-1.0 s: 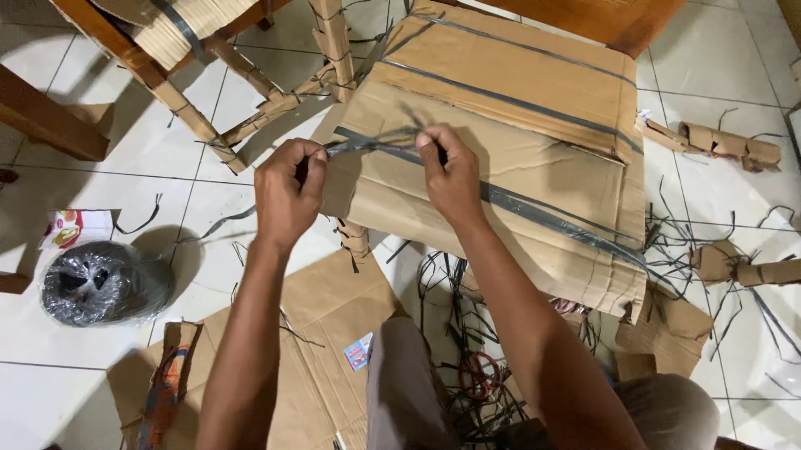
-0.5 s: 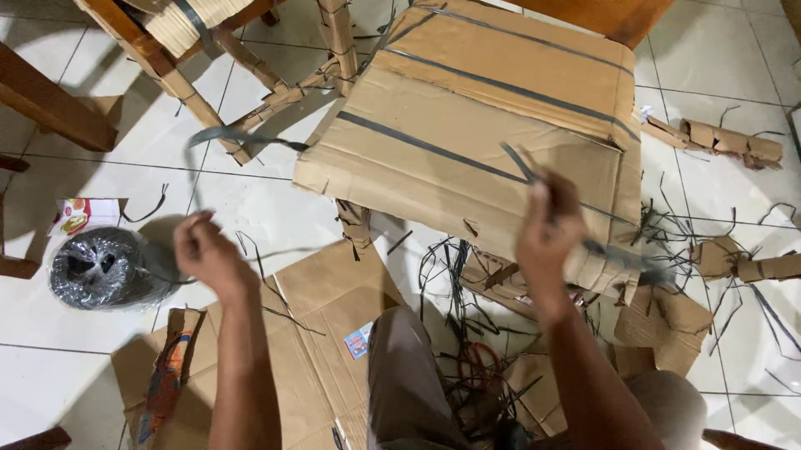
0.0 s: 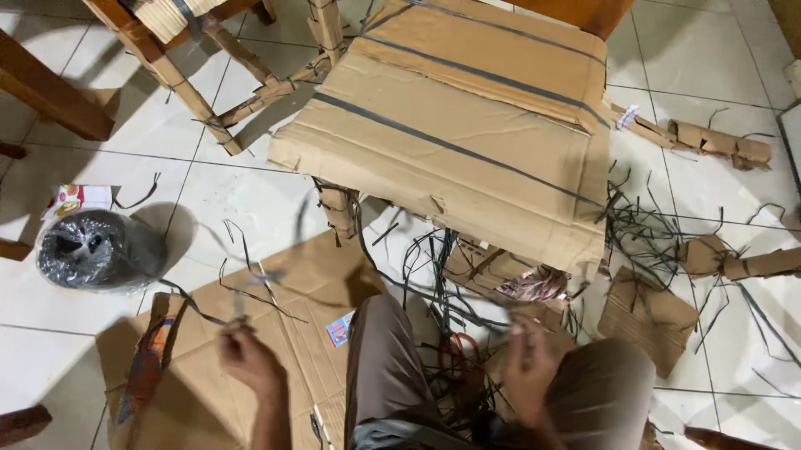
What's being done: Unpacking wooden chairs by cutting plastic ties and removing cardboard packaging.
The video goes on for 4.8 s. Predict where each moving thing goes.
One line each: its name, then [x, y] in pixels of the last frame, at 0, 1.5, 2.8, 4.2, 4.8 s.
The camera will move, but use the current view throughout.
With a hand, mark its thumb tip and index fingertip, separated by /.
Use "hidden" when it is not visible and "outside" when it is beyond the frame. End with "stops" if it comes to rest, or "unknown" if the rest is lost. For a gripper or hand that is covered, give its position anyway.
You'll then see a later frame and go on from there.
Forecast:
black plastic tie string: [388, 281] [401, 337] [401, 302] [431, 328] [439, 315]
red-handled scissors: [458, 357] [452, 352] [477, 346] [511, 344] [464, 384]
left hand: [238, 328]/[245, 325] [397, 369]/[401, 375] [384, 313]/[390, 309] [423, 344]/[428, 345] [425, 323]/[429, 322]
right hand: [516, 332]/[513, 318] [457, 374]/[456, 372] [474, 362]/[484, 354] [503, 334]/[512, 327] [453, 388]/[455, 380]

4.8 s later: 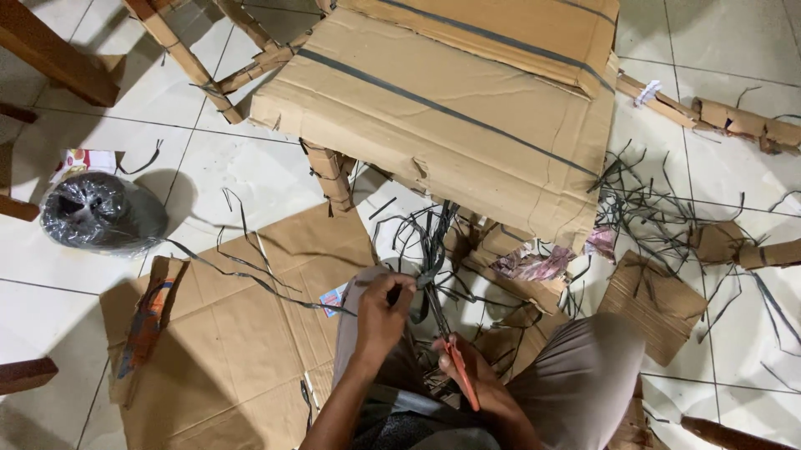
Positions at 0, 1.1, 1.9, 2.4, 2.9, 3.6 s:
black plastic tie string: [425, 280] [415, 307] [418, 291] [420, 306] [416, 310] [416, 319]
left hand: [410, 287]/[415, 286] [411, 337]/[410, 272] [400, 294]/[406, 291] [415, 308]/[421, 302] [416, 315]/[405, 304] [423, 335]/[433, 311]
right hand: [440, 355]/[443, 349] [439, 348]/[435, 370] [447, 345]/[437, 344] [453, 335]/[449, 337] [450, 337]/[442, 341] [442, 350]/[434, 361]

